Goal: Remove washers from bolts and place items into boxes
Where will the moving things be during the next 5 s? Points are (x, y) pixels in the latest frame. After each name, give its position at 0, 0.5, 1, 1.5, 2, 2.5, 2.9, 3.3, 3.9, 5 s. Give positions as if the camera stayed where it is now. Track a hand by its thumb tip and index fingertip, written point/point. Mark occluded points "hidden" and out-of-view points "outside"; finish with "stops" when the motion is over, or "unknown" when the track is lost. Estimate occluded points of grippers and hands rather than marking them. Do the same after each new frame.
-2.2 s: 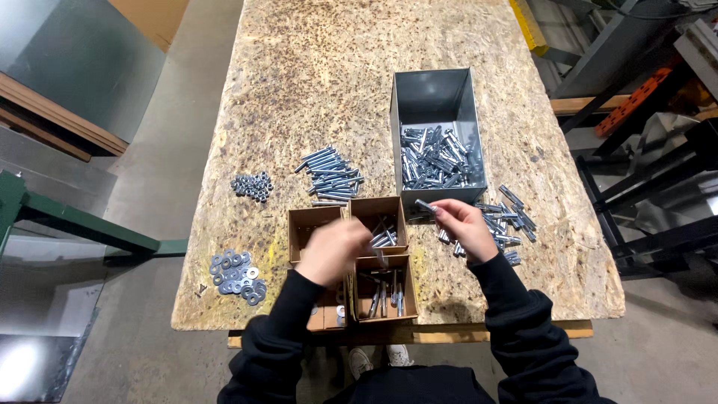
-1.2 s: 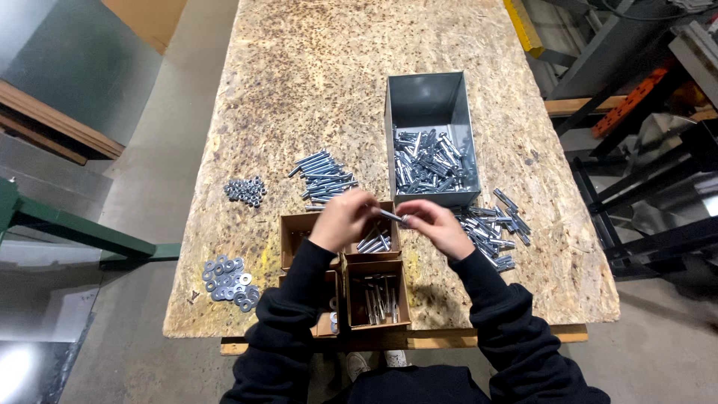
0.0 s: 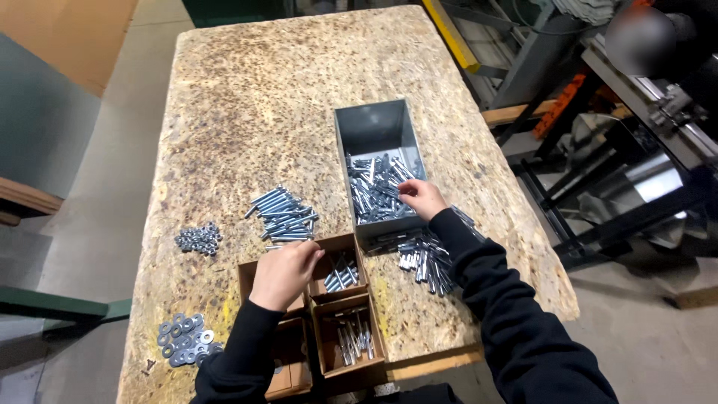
silver bolt: hidden hidden hidden (397, 165) (349, 258) (314, 297) (308, 302) (304, 295) (301, 292) (272, 274)
metal anchor sleeve: hidden hidden hidden hidden hidden (314, 297) (306, 302) (303, 295) (300, 293) (272, 274)
flat metal washer: hidden hidden hidden hidden hidden (300, 296) hidden hidden hidden (260, 277)
left hand: (318, 254)/(317, 253) (307, 240)/(308, 242) (304, 237)/(306, 241) (307, 239)/(312, 237) (348, 275)/(348, 238) (306, 305)/(301, 289) (292, 310)/(295, 309) (281, 303)/(286, 291) (269, 295)/(278, 294) (244, 263)/(250, 296)
right hand: (400, 197)/(396, 187) (391, 184)/(377, 180) (386, 181)/(379, 178) (382, 166)/(386, 157) (353, 261)/(346, 247) (328, 301)/(316, 294) (322, 295)/(311, 297) (322, 289)/(309, 289) (315, 285)/(303, 286) (285, 270)/(274, 265)

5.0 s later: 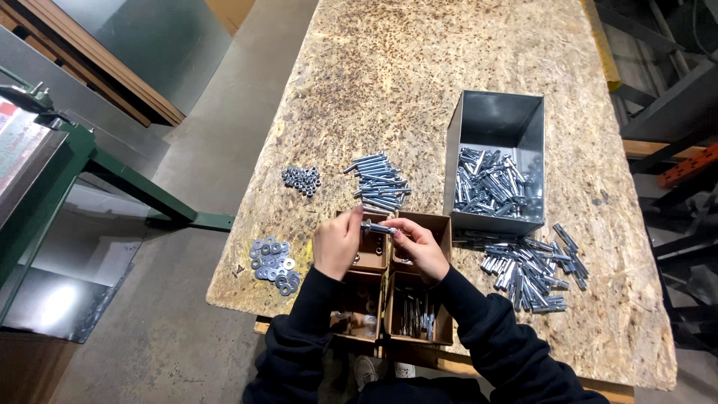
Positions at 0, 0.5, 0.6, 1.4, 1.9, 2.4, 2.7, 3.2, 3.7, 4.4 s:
silver bolt: (378, 228) (374, 218) (380, 216) (396, 221) (402, 232) (422, 241) (427, 243) (462, 235) (479, 226) (436, 233)
metal anchor sleeve: (378, 228) (374, 218) (380, 216) (396, 221) (401, 232) (420, 240) (426, 243) (424, 237) hidden hidden
flat metal washer: (367, 227) (364, 217) (368, 216) (384, 220) (355, 261) hidden hidden hidden hidden hidden
left hand: (359, 209)/(351, 241) (357, 208)/(353, 223) (351, 205)/(345, 226) (385, 230)/(380, 194) (361, 266)/(362, 251) (373, 302)/(367, 293) (408, 243)/(409, 228) (408, 231)/(411, 228) (428, 312)/(425, 308) (427, 231)/(426, 226)
right hand: (391, 228)/(381, 220) (387, 219)/(376, 213) (392, 217)/(381, 210) (412, 224)/(401, 218) (417, 236)/(406, 229) (438, 246)/(426, 238) (444, 246)/(431, 238) (481, 241)/(465, 231) (500, 232)/(486, 223) (498, 230)/(490, 218)

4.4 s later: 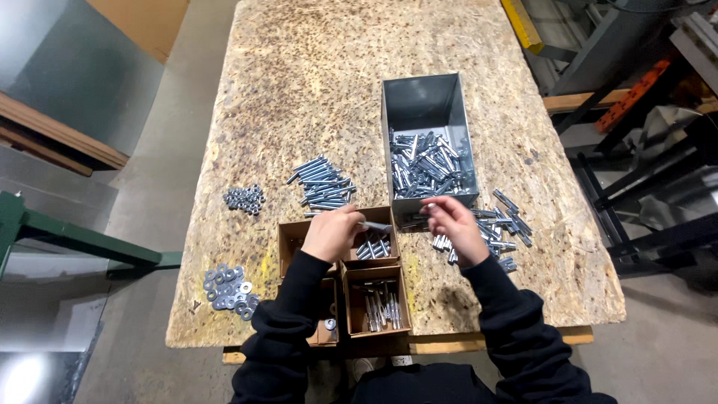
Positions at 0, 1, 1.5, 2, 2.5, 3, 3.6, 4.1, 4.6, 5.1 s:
silver bolt: hidden hidden hidden hidden hidden (427, 187) (347, 248) (320, 257) (315, 259) (313, 259)
metal anchor sleeve: hidden hidden hidden hidden hidden (427, 187) (347, 248) (321, 256) (316, 258) (313, 259)
left hand: (367, 225)/(366, 221) (357, 216)/(355, 216) (383, 169)/(385, 164) (390, 156)/(392, 155) (426, 149)/(426, 138) (420, 180)/(419, 174) (333, 245)/(339, 239) (301, 252)/(309, 258) (293, 242)/(292, 274) (298, 240)/(293, 263)
right hand: (431, 211)/(422, 201) (458, 183)/(461, 171) (435, 156)/(437, 149) (443, 159)/(448, 147) (437, 164)/(435, 153) (434, 191)/(421, 186) (353, 250)/(344, 245) (329, 260)/(320, 255) (322, 263)/(312, 254) (315, 264)/(306, 253)

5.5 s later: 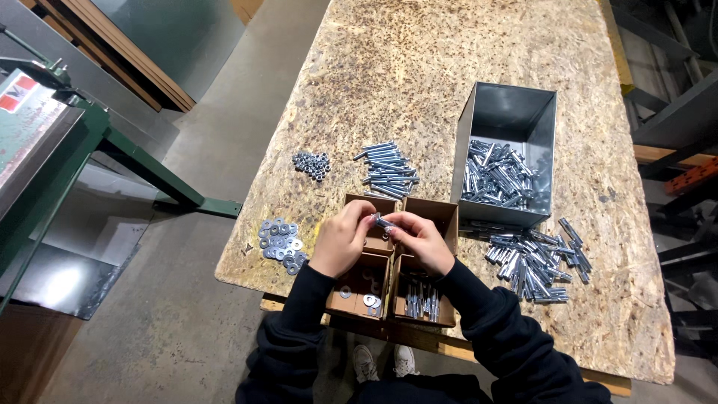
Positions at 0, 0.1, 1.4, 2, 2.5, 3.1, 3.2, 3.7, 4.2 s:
silver bolt: (384, 222) (382, 223) (416, 197) (407, 219) (407, 233) (431, 244) (431, 246) (454, 254) (510, 242)
metal anchor sleeve: (384, 222) (382, 223) (416, 197) (407, 219) (407, 233) (431, 244) (431, 246) (450, 251) hidden
flat metal washer: (377, 219) (380, 217) (409, 191) (400, 216) hidden hidden hidden hidden hidden
left hand: (371, 217)/(375, 211) (372, 213)/(370, 214) (378, 236)/(372, 232) (398, 223)/(399, 194) (366, 272)/(370, 263) (396, 260)/(392, 257) (417, 251)/(416, 236) (441, 251)/(442, 247) (429, 284)/(433, 285)
right hand: (386, 227)/(380, 217) (386, 226)/(380, 215) (418, 206)/(415, 195) (412, 222)/(406, 213) (411, 238)/(404, 229) (440, 247)/(432, 236) (441, 249)/(433, 237) (463, 258)/(452, 247) (516, 252)/(511, 239)

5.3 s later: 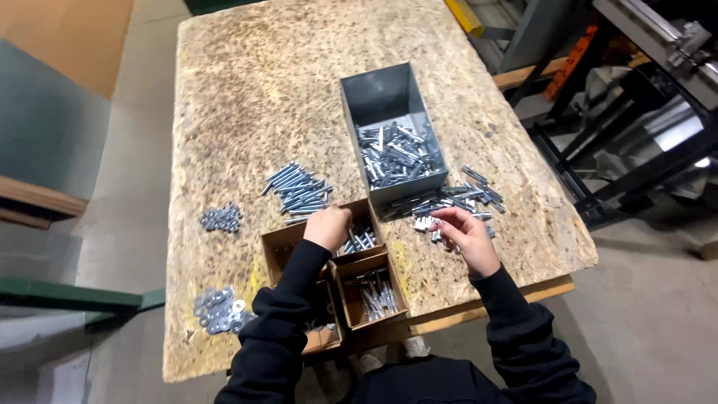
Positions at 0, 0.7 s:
left hand: (347, 221)/(346, 223) (394, 162)/(392, 153)
right hand: (438, 224)/(433, 213) (470, 160)/(464, 150)

